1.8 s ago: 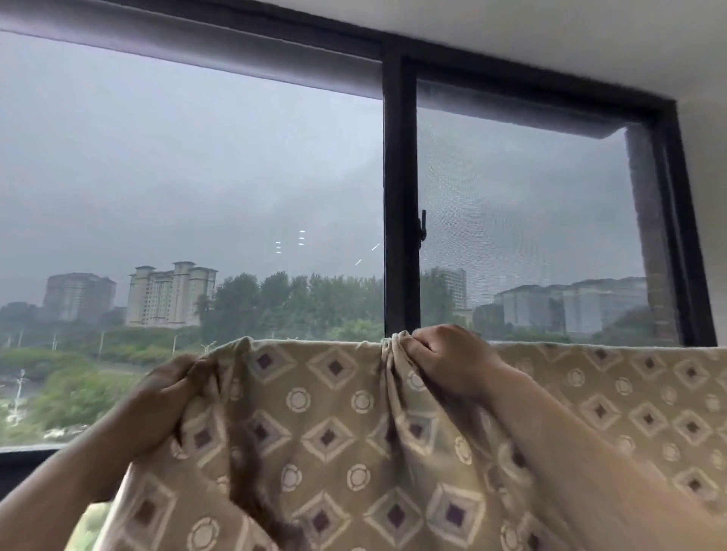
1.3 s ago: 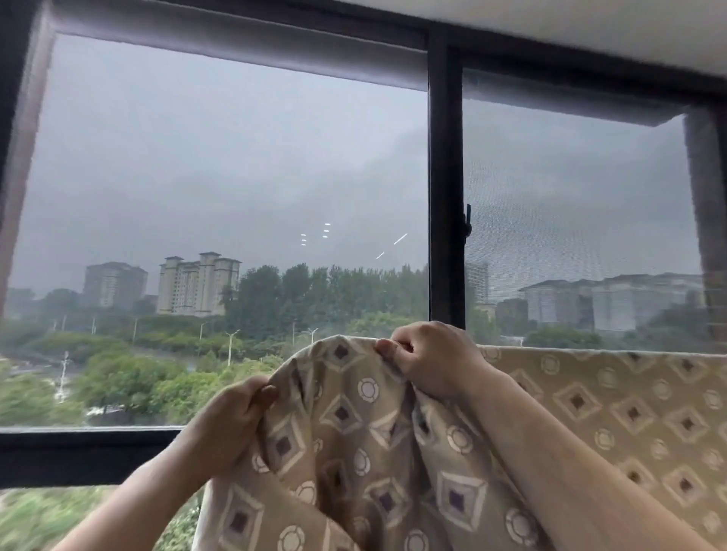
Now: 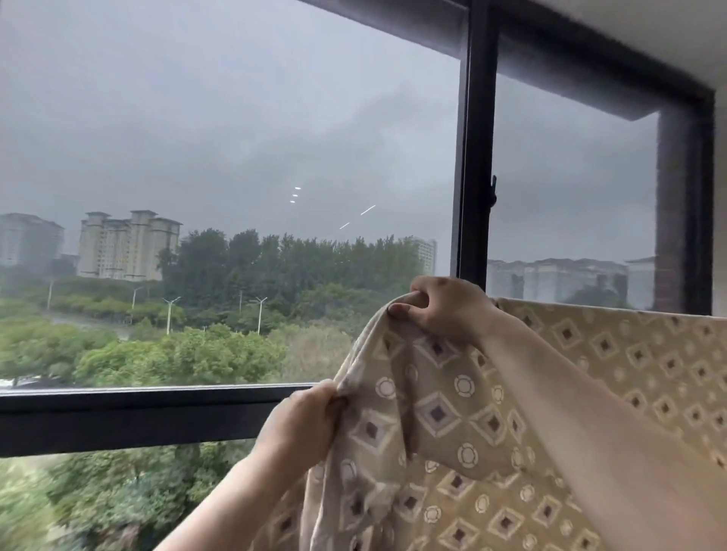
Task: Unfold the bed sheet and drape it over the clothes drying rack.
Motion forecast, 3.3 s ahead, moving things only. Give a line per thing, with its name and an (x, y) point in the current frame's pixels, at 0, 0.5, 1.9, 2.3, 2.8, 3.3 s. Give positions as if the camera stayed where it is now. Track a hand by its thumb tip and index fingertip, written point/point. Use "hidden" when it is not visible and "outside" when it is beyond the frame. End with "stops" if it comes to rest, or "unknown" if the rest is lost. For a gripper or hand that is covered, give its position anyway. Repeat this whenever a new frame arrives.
beige patterned bed sheet: (477, 443) (485, 433) (553, 414) (553, 412) (545, 432) (541, 426)
left hand: (345, 398)/(332, 401) (289, 389)/(287, 382) (310, 413)/(326, 379) (299, 386)/(304, 373) (352, 407)/(363, 387) (332, 415)/(342, 411)
right hand: (388, 305)/(416, 307) (393, 316)/(408, 300) (445, 408)/(435, 393) (469, 414)/(457, 392) (425, 438)/(421, 447) (435, 412)/(436, 406)

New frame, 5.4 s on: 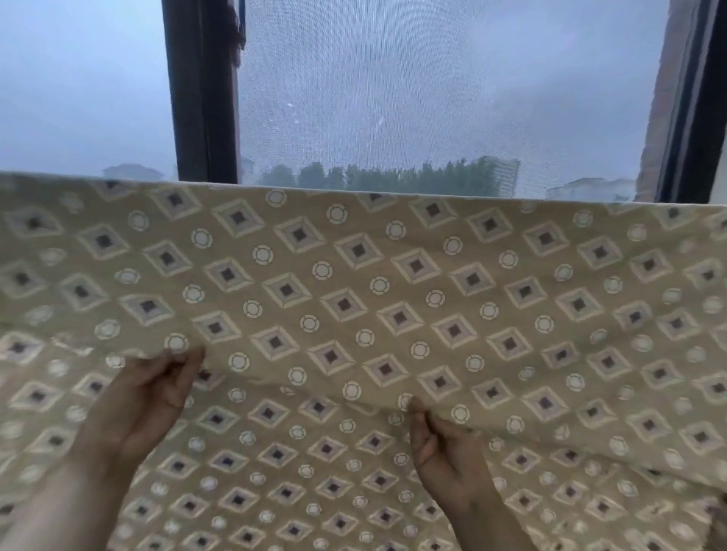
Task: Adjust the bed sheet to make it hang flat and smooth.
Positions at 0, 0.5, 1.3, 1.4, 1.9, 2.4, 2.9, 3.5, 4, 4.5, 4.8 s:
beige patterned bed sheet: (363, 364) (359, 374) (354, 416) (356, 434) (368, 473) (364, 479) (370, 482) (370, 492) (369, 490) (356, 308) (356, 308)
left hand: (173, 360)/(167, 357) (124, 347)/(137, 347) (208, 481)/(215, 474) (208, 485)/(216, 479) (226, 550)/outside outside outside outside outside outside outside
right hand: (426, 431)/(412, 407) (444, 413)/(436, 409) (463, 483)/(457, 484) (465, 489)/(460, 491) outside/(452, 550) outside outside outside outside outside outside

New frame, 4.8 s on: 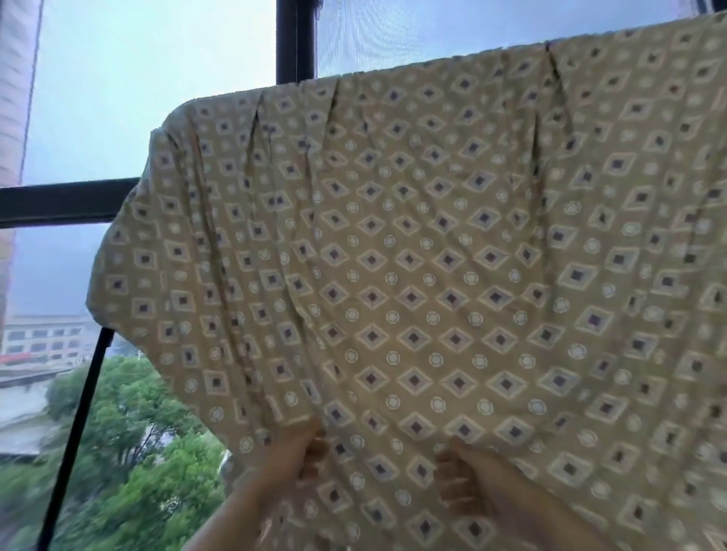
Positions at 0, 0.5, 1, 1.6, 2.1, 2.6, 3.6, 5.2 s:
beige patterned bed sheet: (432, 301) (432, 301) (432, 301) (258, 110) (154, 114) (101, 91) (141, 68) (169, 35)
left hand: (319, 418)/(327, 443) (245, 240)/(263, 250) (97, 160)/(108, 165) (163, 158)/(163, 164) (50, 136)/(69, 127) (21, 85)/(36, 113) (90, 110)/(98, 115) (104, 57)/(107, 62)
right hand: (451, 440)/(442, 469) (328, 237)/(324, 244) (190, 128)/(185, 125) (206, 105)/(210, 103) (160, 79)/(179, 94) (132, 54)/(147, 71) (140, 40)/(168, 58) (150, 11)/(162, 23)

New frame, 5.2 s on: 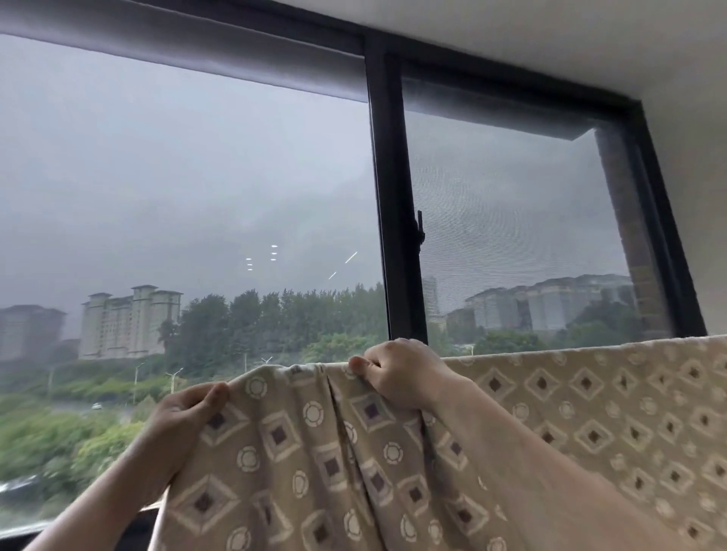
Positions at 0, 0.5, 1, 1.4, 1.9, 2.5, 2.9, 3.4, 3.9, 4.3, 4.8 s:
beige patterned bed sheet: (454, 466) (403, 497) (356, 538) outside outside (444, 466) (375, 491) (415, 460) (501, 442) (601, 435) (664, 407)
left hand: (227, 392)/(240, 408) (110, 445)/(129, 446) (179, 430)/(187, 457) (185, 440)/(155, 453) (230, 446)/(223, 451) (226, 442)/(218, 461) (160, 496)/(157, 500) (124, 493)/(124, 484) (360, 379)/(331, 379) (455, 379)/(420, 382) (590, 353)/(567, 358)
right hand: (352, 357)/(380, 384) (309, 351)/(346, 374) (286, 367)/(312, 391) (289, 394)/(308, 392) (314, 410)/(319, 355) (281, 372)/(289, 371) (300, 371)/(313, 378) (383, 363)/(390, 378) (487, 355)/(511, 375) (550, 361)/(567, 370) (622, 340)/(651, 359)

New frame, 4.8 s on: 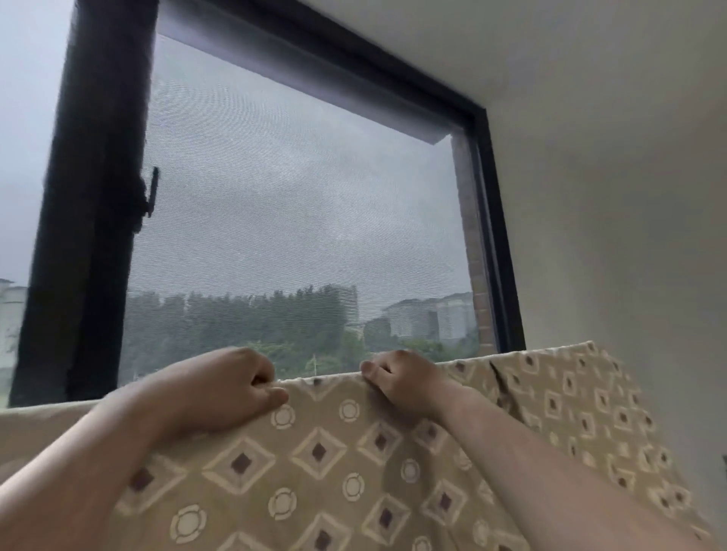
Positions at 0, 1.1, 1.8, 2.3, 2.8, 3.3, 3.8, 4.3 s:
beige patterned bed sheet: (375, 471) (540, 403) (574, 403) (583, 411) (583, 420) (575, 440) (561, 476) (561, 496)
left hand: (287, 389)/(254, 397) (504, 380)/(470, 374) (551, 376)/(524, 364) (574, 353)/(523, 366) (571, 348)/(546, 363) (553, 368)/(537, 356) (533, 369)/(518, 349) (527, 371)/(513, 350)
right hand: (360, 364)/(385, 393) (548, 347)/(558, 360) (590, 343)/(601, 360) (592, 346)/(598, 366) (606, 358)/(615, 378) (591, 368)/(587, 373) (564, 384)/(554, 361) (562, 412)/(545, 391)

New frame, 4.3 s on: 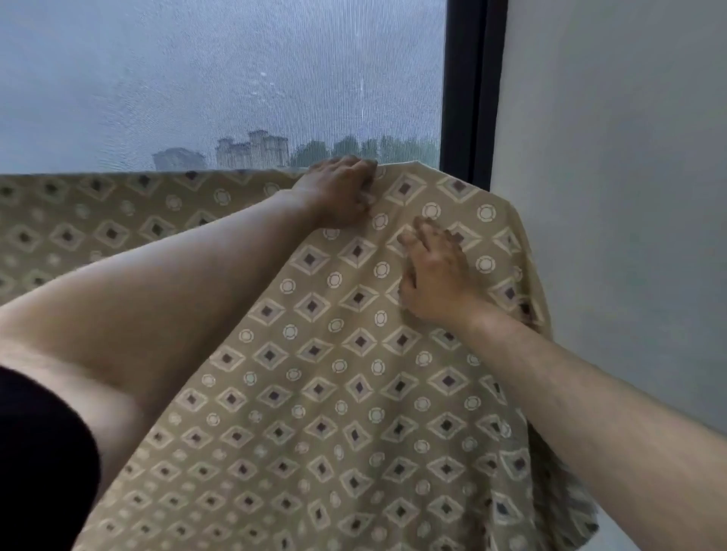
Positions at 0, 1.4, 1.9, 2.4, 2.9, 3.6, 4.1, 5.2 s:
beige patterned bed sheet: (307, 364) (310, 444) (322, 479) (348, 470) (338, 461) (348, 491) (351, 498) (377, 488)
left hand: (370, 198)/(376, 162) outside (293, 534)/(298, 534) outside/(292, 549) outside outside outside outside
right hand: (407, 270)/(403, 235) outside outside outside outside outside outside outside

